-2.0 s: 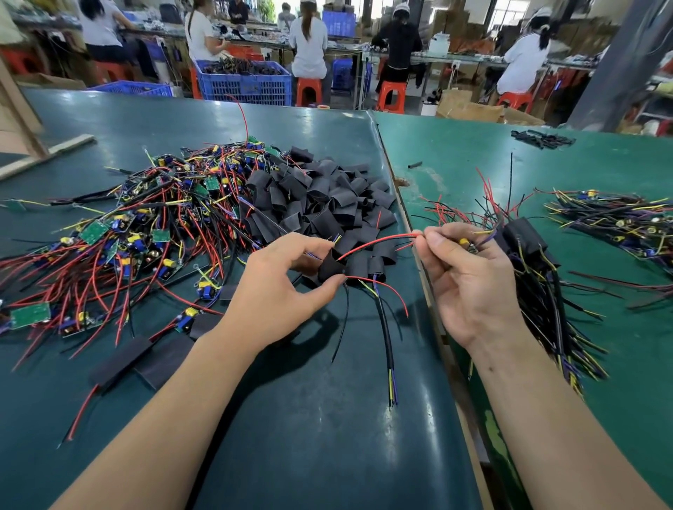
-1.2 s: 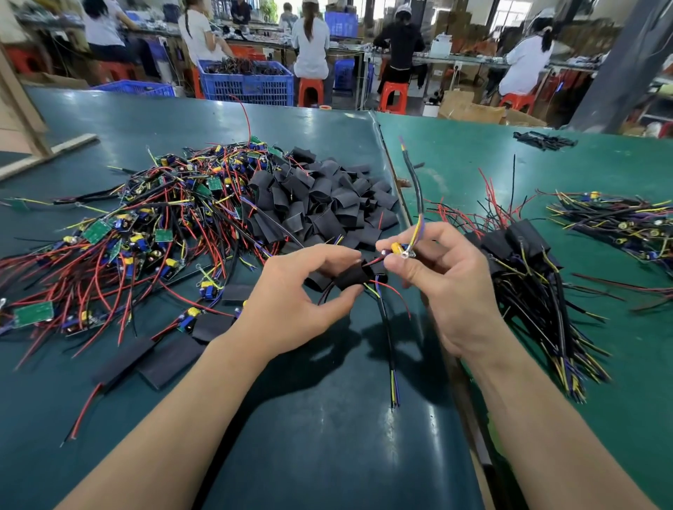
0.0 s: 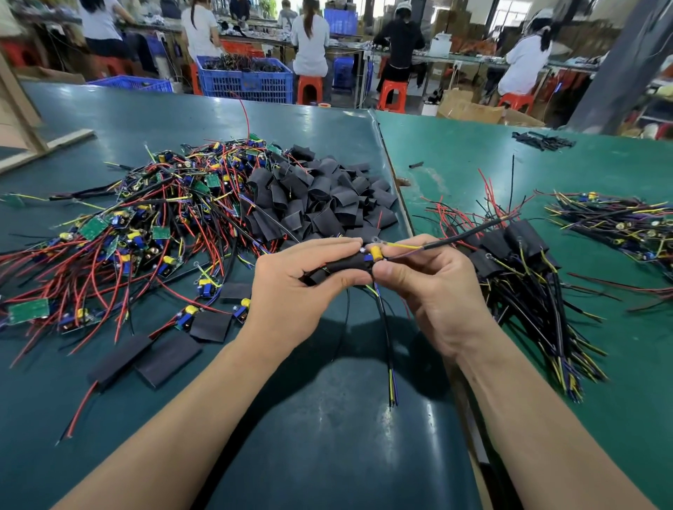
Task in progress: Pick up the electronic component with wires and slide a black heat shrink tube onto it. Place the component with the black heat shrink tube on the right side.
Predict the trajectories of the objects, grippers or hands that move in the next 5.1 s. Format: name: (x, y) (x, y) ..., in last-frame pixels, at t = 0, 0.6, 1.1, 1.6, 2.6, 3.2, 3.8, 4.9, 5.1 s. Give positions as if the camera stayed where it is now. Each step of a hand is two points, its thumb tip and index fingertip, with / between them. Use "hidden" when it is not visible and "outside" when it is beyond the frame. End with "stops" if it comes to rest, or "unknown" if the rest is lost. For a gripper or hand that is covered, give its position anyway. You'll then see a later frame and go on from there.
small circuit board with wires: (370, 253) (370, 255) (356, 260) (361, 259) (477, 200) (512, 236) stops
black heat shrink tube: (347, 263) (346, 257) (350, 262) (360, 258) (477, 200) (512, 236) stops
small circuit board with wires: hidden hidden hidden hidden (337, 270) (337, 270) (337, 270) (337, 270) (315, 251)
left hand: (362, 272)/(354, 238) (363, 268)/(347, 242) (371, 282)/(356, 237) (349, 274)/(336, 235) (344, 252)/(329, 222) (323, 242)/(327, 236) (270, 242)/(268, 240) (282, 278)/(273, 279) (261, 240)/(260, 239)
right hand: (378, 273)/(386, 253) (383, 274)/(388, 261) (379, 271)/(378, 254) (388, 265)/(383, 250) (482, 211)/(485, 209) (516, 239)/(510, 248) (482, 228)/(466, 251) (425, 236)/(414, 276) (401, 251)/(396, 276)

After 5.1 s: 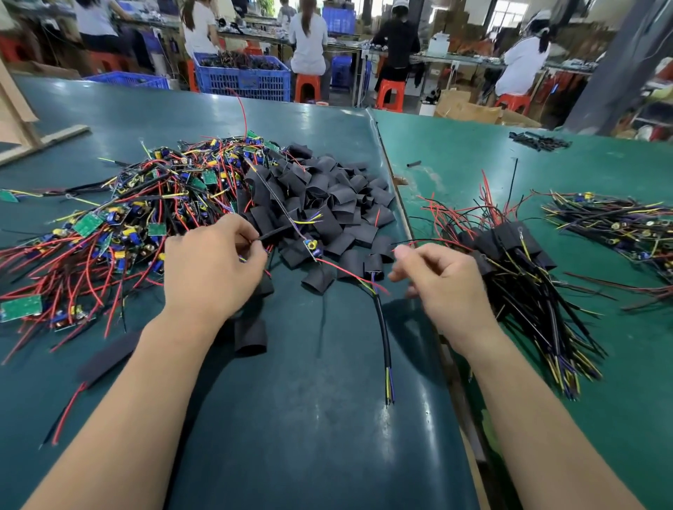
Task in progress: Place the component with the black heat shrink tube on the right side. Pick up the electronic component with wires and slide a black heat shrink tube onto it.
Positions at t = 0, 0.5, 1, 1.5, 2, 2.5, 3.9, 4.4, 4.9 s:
small circuit board with wires: hidden hidden (385, 238) (438, 246) (433, 247) (451, 246) (470, 239) (452, 244) (450, 244)
black heat shrink tube: (319, 279) (319, 279) (315, 280) (311, 281) (315, 263) (313, 254) (322, 248) (313, 242) (332, 278)
small circuit board with wires: (312, 248) (303, 261) (303, 261) (303, 261) (303, 261) (303, 261) (303, 261) (303, 261) hidden
left hand: (258, 237)/(257, 236) (288, 227)/(300, 187) (331, 237)/(312, 250) (341, 280)/(320, 276) (319, 270)/(316, 258) (317, 259)/(321, 242) (323, 261)/(326, 229) (318, 254)/(316, 222) (332, 293)/(339, 260)
right hand: (398, 249)/(394, 274) (367, 265)/(362, 263) (409, 235)/(405, 233) (407, 251)/(428, 229) (407, 256)/(425, 230) (418, 256)/(431, 238) (439, 237)/(447, 231) (427, 244)/(428, 240) (426, 247)/(425, 240)

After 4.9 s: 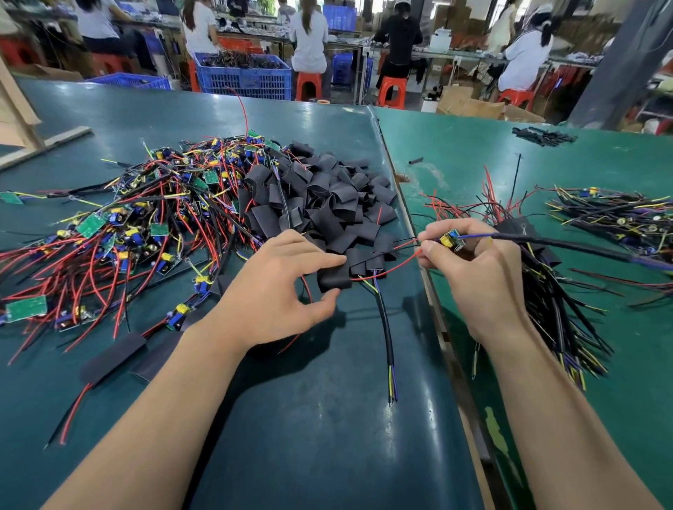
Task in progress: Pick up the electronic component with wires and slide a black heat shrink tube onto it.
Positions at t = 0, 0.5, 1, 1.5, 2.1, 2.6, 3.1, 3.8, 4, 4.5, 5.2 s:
small circuit board with wires: (452, 241) (386, 263) (377, 263) (380, 257) (373, 263) (363, 273) (350, 271) (362, 257) (362, 255) (359, 260) (373, 263)
black heat shrink tube: (334, 277) (347, 270) (353, 270) (357, 270) (354, 272) (355, 276) (343, 273) (357, 258) (357, 256) (355, 262) (371, 263)
left hand: (334, 291)/(341, 258) (348, 280)/(346, 252) (356, 283)/(355, 252) (360, 282)/(358, 257) (357, 284)/(355, 262) (357, 280)/(355, 260) (358, 282)/(358, 247) (350, 265)/(346, 251) (352, 267)/(346, 246) (348, 271)/(350, 248) (367, 271)/(360, 245)
right hand: (429, 244)/(428, 237) (391, 245)/(398, 237) (385, 251)/(388, 246) (393, 245)/(388, 241) (386, 257)/(387, 255) (375, 265)/(376, 264) (367, 265)/(364, 262) (381, 254)/(381, 252) (384, 250)/(381, 249) (379, 251)/(378, 252) (390, 255)/(383, 256)

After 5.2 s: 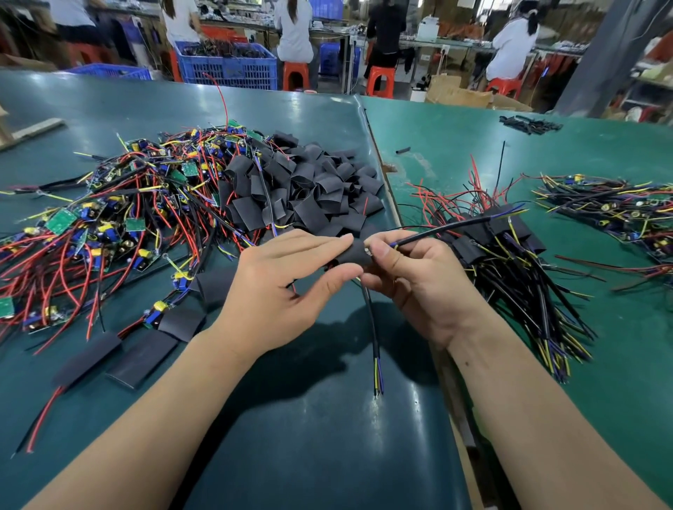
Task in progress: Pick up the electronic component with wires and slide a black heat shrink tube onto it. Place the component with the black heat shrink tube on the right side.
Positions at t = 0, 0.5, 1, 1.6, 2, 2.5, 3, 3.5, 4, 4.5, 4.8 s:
small circuit board with wires: (356, 253) (350, 253) (345, 250) (344, 250) (346, 258) (345, 257) (330, 256) (330, 254) (339, 248) (356, 249) (471, 181)
black heat shrink tube: (354, 253) (346, 254) (341, 251) (341, 251) (341, 260) (339, 259) (327, 257) (329, 254) (339, 248) (356, 249) (471, 181)
left hand: (351, 262)/(343, 235) (348, 266)/(342, 241) (336, 266)/(334, 235) (339, 259)/(343, 227) (346, 269)/(347, 237) (343, 268)/(343, 238) (337, 264)/(337, 233) (340, 272)/(331, 213) (334, 261)/(322, 228) (328, 255)/(331, 243) (302, 227)/(308, 218)
right hand: (373, 245)/(367, 246) (367, 241)/(367, 243) (364, 238)/(364, 243) (366, 240)/(369, 242) (358, 261)/(369, 245) (362, 258)/(369, 247) (353, 252)/(347, 248) (350, 250)/(347, 244) (359, 241)/(353, 240) (372, 237)/(365, 258) (486, 188)/(459, 198)

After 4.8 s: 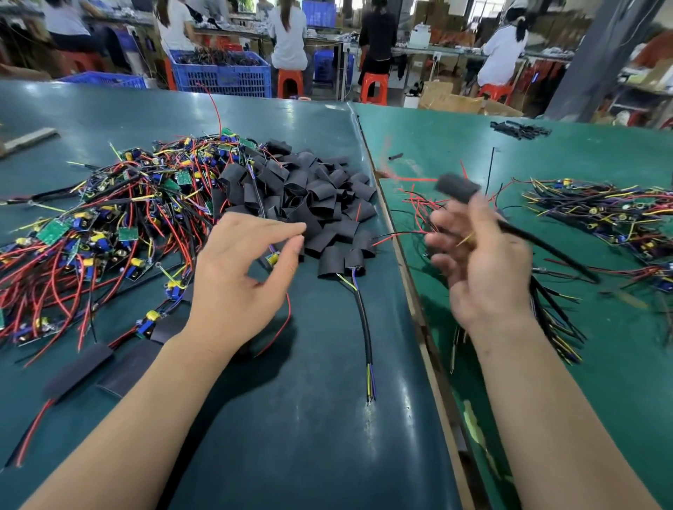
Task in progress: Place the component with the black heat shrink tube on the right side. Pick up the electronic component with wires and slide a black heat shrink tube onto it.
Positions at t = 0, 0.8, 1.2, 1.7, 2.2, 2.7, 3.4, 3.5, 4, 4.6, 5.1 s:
small circuit board with wires: (457, 188) (476, 231) (476, 231) (476, 231) (476, 231) (476, 231) hidden hidden hidden hidden hidden
black heat shrink tube: (457, 188) (476, 231) (476, 231) (476, 231) (476, 231) (476, 231) hidden hidden hidden hidden hidden
small circuit board with wires: (273, 260) (273, 260) (273, 260) (262, 251) (385, 238) (390, 238) (437, 213) (445, 210) (445, 215) (440, 221) (442, 223)
black heat shrink tube: hidden hidden hidden hidden hidden (281, 277) (282, 265) (291, 292) (292, 288) (299, 260) (303, 258)
left hand: (293, 235)/(298, 226) (231, 259)/(215, 246) (215, 251)/(205, 242) (273, 254)/(271, 238) (317, 249)/(320, 244) (294, 280)/(282, 256) (295, 271)/(292, 247) (293, 261)/(291, 240) (287, 294)/(303, 277) (310, 269)/(301, 239) (310, 271)/(302, 237)
right hand: (474, 195)/(447, 205) (420, 206)/(388, 268) (402, 217)/(382, 272) (374, 226)/(364, 277) (384, 223)/(362, 227) (396, 224)/(369, 226) (411, 216)/(422, 207) (417, 213)/(428, 201) (420, 218)/(429, 208) (414, 221)/(426, 221) (417, 224)/(430, 225)

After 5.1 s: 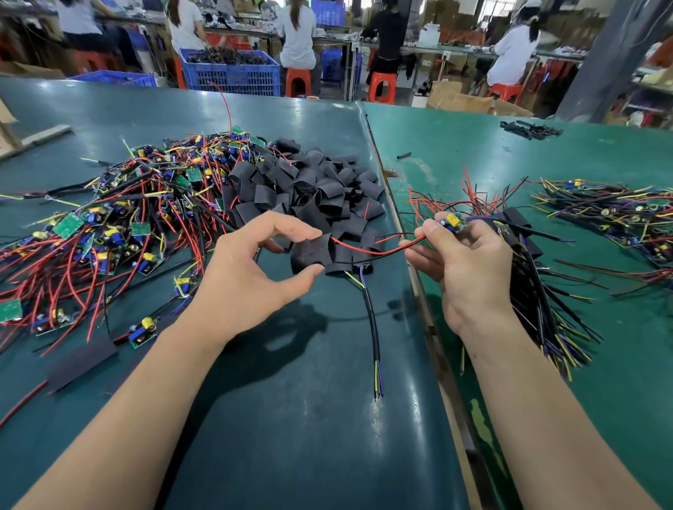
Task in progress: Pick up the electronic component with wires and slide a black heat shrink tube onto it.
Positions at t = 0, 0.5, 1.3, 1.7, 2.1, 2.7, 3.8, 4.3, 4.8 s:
small circuit board with wires: (451, 222) (460, 221) (455, 211) (446, 212) (446, 211) (394, 241) (349, 250) (346, 253) (333, 261)
black heat shrink tube: (312, 254) (314, 262) (314, 264) (309, 264) (309, 269) (329, 273) (325, 262) stops
left hand: (319, 268)/(311, 234) (321, 278)/(318, 242) (323, 280)/(320, 242) (321, 278)/(318, 239) (323, 280)/(319, 239) (338, 287)/(337, 250) (333, 272)/(327, 239) stops
right hand: (426, 223)/(439, 224) (433, 222)/(445, 221) (424, 215)/(440, 206) (414, 217)/(429, 204) (413, 216)/(429, 203) (363, 251)/(370, 235) (363, 248)/(369, 243) (360, 244)/(369, 250) (351, 252)/(346, 251)

